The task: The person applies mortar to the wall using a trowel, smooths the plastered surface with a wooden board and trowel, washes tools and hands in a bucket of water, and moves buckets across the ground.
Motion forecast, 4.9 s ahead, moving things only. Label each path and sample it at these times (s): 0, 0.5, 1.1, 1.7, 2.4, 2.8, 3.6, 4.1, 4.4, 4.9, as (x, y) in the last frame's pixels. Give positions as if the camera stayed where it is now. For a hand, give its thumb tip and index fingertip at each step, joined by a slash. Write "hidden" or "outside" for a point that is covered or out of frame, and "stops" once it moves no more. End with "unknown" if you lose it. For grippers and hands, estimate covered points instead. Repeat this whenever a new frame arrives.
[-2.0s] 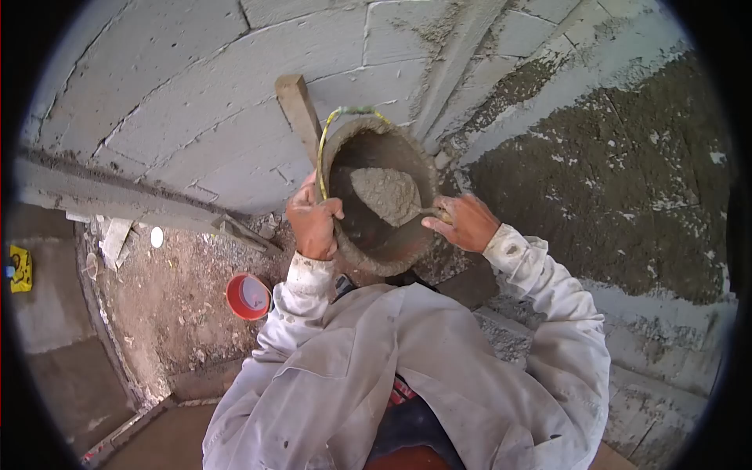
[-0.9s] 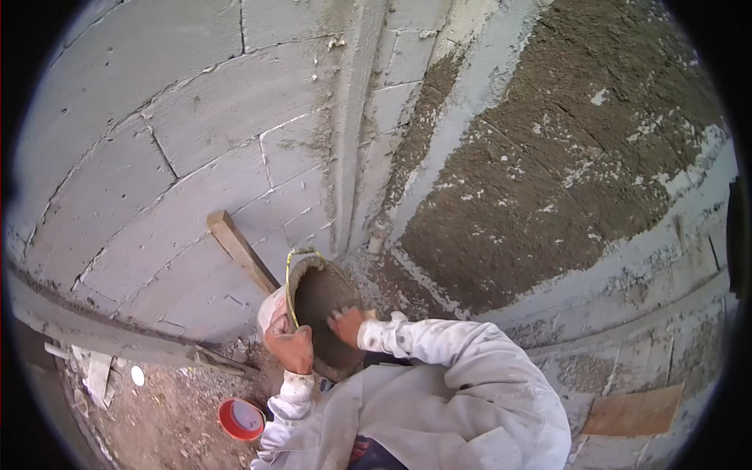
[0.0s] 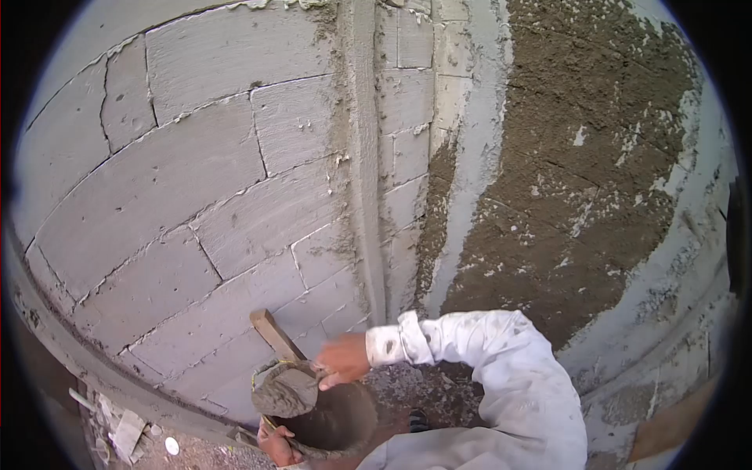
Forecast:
mortar-stained bucket with yellow handle: (329, 417) (316, 397) (324, 401) (265, 434) (278, 438) (305, 427) outside outside outside outside
pointed trowel with wooden handle: (300, 385) (410, 206) hidden hidden hidden (338, 414) hidden hidden hidden (280, 439)
left hand: (288, 433)/(271, 414) (285, 414)/(278, 409) (303, 420)/(289, 395) (256, 461)/(243, 464) (282, 461)/(262, 465) (284, 455)/(259, 429) unknown
right hand: (327, 389)/(329, 373) (417, 200)/(416, 206) (332, 401)/(319, 388) (309, 431)/(299, 423) (322, 435)/(325, 427) (336, 436)/(340, 421) unknown

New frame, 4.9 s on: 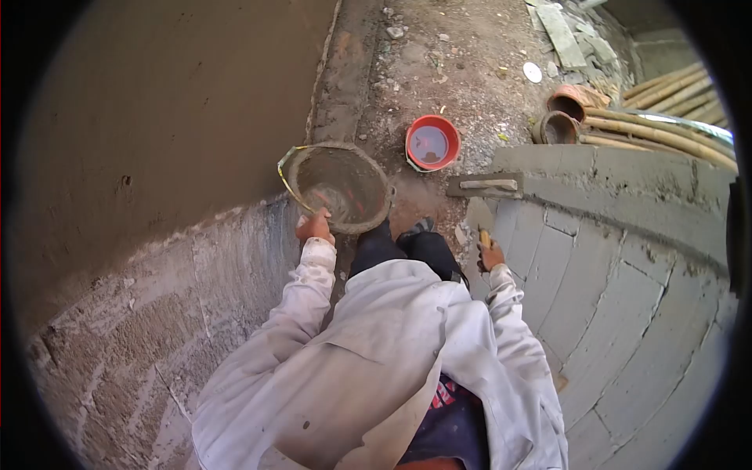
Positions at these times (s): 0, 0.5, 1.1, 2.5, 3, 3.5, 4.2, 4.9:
mortar-stained bucket with yellow handle: (338, 190) (324, 250) (392, 323) (518, 27) hidden hidden hidden (514, 53)
pointed trowel with wooden handle: (482, 226) (455, 166) (436, 130) stops
long rectangular plastering float: (485, 184) (485, 184) (485, 184) (485, 184) (485, 184) (488, 187) (411, 142) (371, 130)
left hand: (324, 213)/(315, 216) (325, 281)/(322, 285) (392, 342)/(387, 342) (484, 81)/(466, 77) (335, 234)/(328, 236) (416, 134)/(413, 131) (412, 139)/(412, 140) (364, 138)/(362, 125)
right hand: (479, 242)/(481, 243) (464, 168)/(466, 175) (488, 161)/(487, 162) (512, 181)/(512, 184) (513, 181)/(510, 184) (505, 179)/(497, 187) (434, 178)/(432, 167) (436, 129)/(436, 128)

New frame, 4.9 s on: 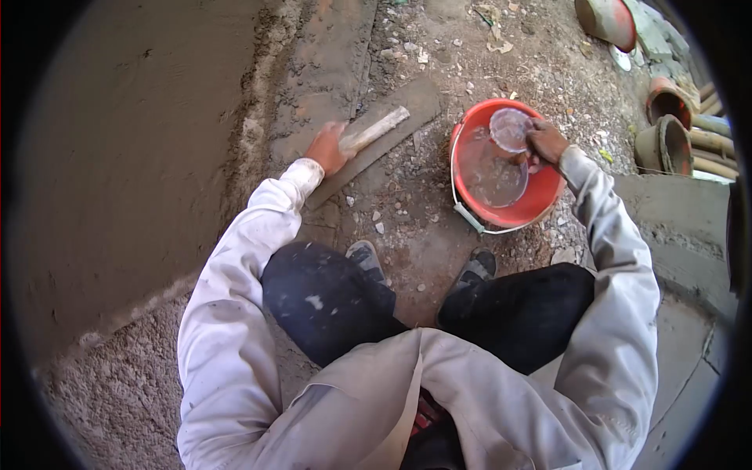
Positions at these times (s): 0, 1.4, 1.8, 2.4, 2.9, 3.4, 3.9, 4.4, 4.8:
pointed trowel with wooden handle: (515, 134) (515, 134) (524, 136) (536, 140) (408, 90) (383, 121) (362, 64) (349, 123) (362, 143)
long rectangular plastering float: (374, 135) (354, 158) (370, 129) (376, 121) (254, 135) (283, 106) (307, 91) (291, 119) (289, 121)
clear plastic cup with red label: (510, 129) (298, 79) (427, 36) (487, 180) stops
left hand: (352, 151)/(347, 121) (333, 180)/(323, 163) (334, 151)/(323, 132) (331, 138)/(336, 120) (214, 164)/(228, 139) (264, 105)/(245, 86) (289, 68)/(241, 33) (250, 70)/(207, 42) (242, 69)/(200, 45)
right hand: (522, 129)/(518, 128) (326, 66)/(320, 36) (452, 49)/(453, 33) (519, 160)/(523, 154) (446, 144)/(451, 123) (386, 171)/(396, 163) (370, 134)/(391, 122) (356, 174)/(370, 165) (370, 186)/(384, 177)

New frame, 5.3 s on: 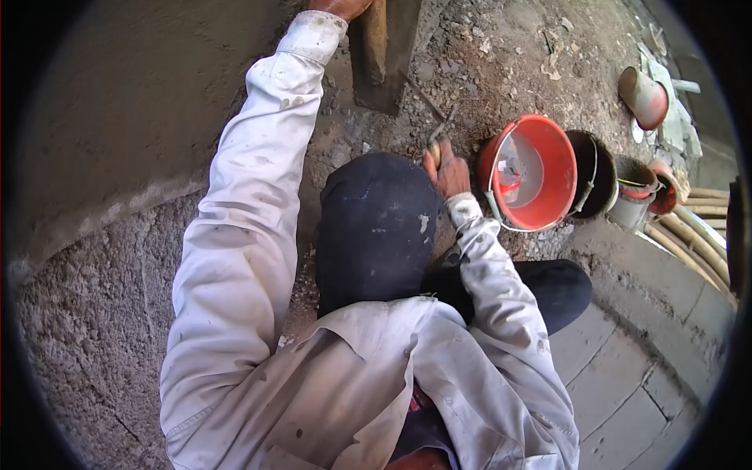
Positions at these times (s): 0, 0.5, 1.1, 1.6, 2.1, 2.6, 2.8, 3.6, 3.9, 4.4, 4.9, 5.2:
pointed trowel with wooden handle: (437, 115) (428, 112) (454, 148) (501, 146) (522, 152) (429, 168) (443, 135) (469, 63) (465, 59) (453, 72) (420, 64) (424, 63)
long rectangular plastering float: (382, 41) (390, 31) (403, 23) (355, 25) (417, 23) (404, 79) (392, 80) (374, 77) (366, 78) (368, 86) (351, 94) (352, 95)
left hand: outside outside outside (316, 1)/outside (397, 9)/outside (391, 101)/(378, 82) (375, 93)/(369, 78) (349, 91)/(350, 73) (333, 98)/(337, 77) (328, 111)/(331, 86) (311, 134)/(321, 99) (312, 135)/(322, 103)
right hand: (426, 157)/(437, 152) (427, 154)/(439, 148) (432, 174)/(439, 176) (460, 164)/(460, 168) (481, 161)/(485, 159) (448, 205)/(455, 194) (455, 179)/(461, 169) (479, 107)/(487, 101) (480, 100)/(489, 96) (447, 107)/(459, 112) (419, 99)/(431, 99) (426, 96)/(435, 101)

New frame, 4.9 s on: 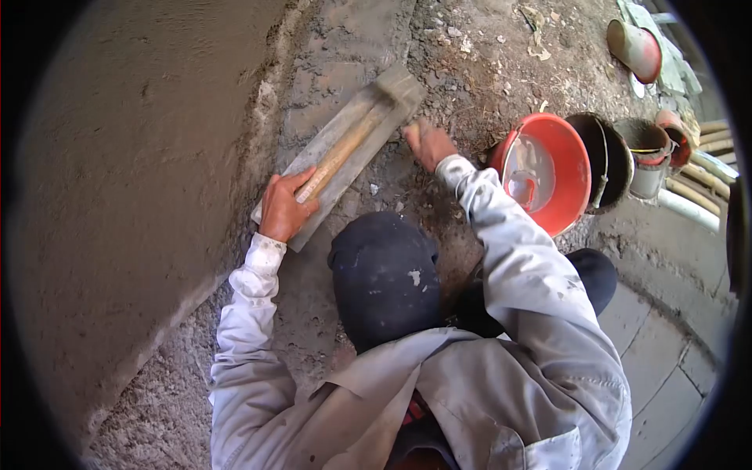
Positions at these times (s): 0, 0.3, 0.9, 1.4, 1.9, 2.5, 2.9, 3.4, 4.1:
pointed trowel with wooden handle: (402, 100) (405, 100) (465, 94) outside outside hidden hidden outside outside
long rectangular plastering float: (341, 155) (342, 155) (363, 88) (405, 60) (380, 74) hidden hidden outside outside
left hand: (314, 206)/(313, 169) (315, 208)/(315, 173) (320, 114)/(326, 94) (339, 136)/(355, 117) (348, 187)/(366, 165) unknown
right hand: (412, 131)/(424, 125) (419, 127)/(429, 126) (459, 113)/(463, 107) outside/(582, 1) (566, 74)/(569, 75) unknown

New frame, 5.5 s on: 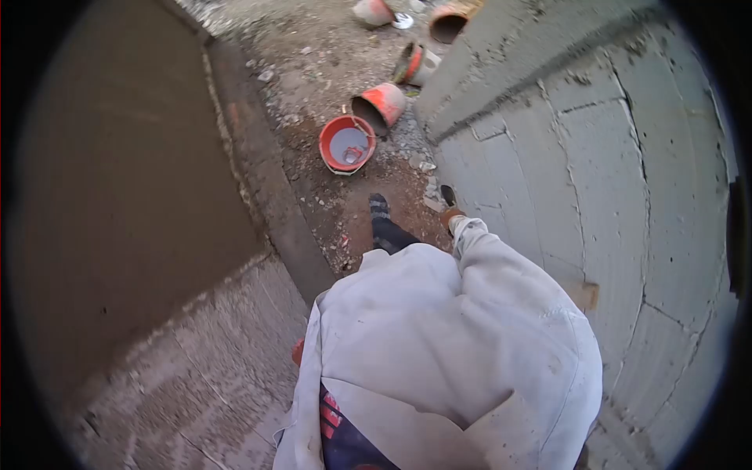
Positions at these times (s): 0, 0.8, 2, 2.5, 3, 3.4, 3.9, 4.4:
pointed trowel with wooden handle: (449, 200) (415, 340) (452, 238) (407, 143) (404, 134) (404, 134) (404, 134) hidden
long wooden board: (580, 296) (580, 296) (264, 234) (252, 189) (259, 234) (266, 267) (277, 267) (141, 225)
clear plastic cup with red label: (353, 154) (353, 154) (353, 154) (353, 154) (353, 154) (352, 156) (344, 154) (262, 136)
left hand: (303, 338)/(304, 336) (492, 249)/(499, 228) (238, 243)/(212, 247) (200, 222)/(190, 224) (202, 267)/(192, 275) (206, 291)/(200, 297) (219, 303)/(217, 304) (174, 222)/(163, 222)
right hand: (437, 216)/(447, 218) (398, 340)/(397, 343) (446, 256)/(455, 256) (410, 151)/(419, 151) (393, 138)/(393, 135) (353, 153)/(353, 146) (346, 158)/(347, 161) (271, 144)/(267, 145)

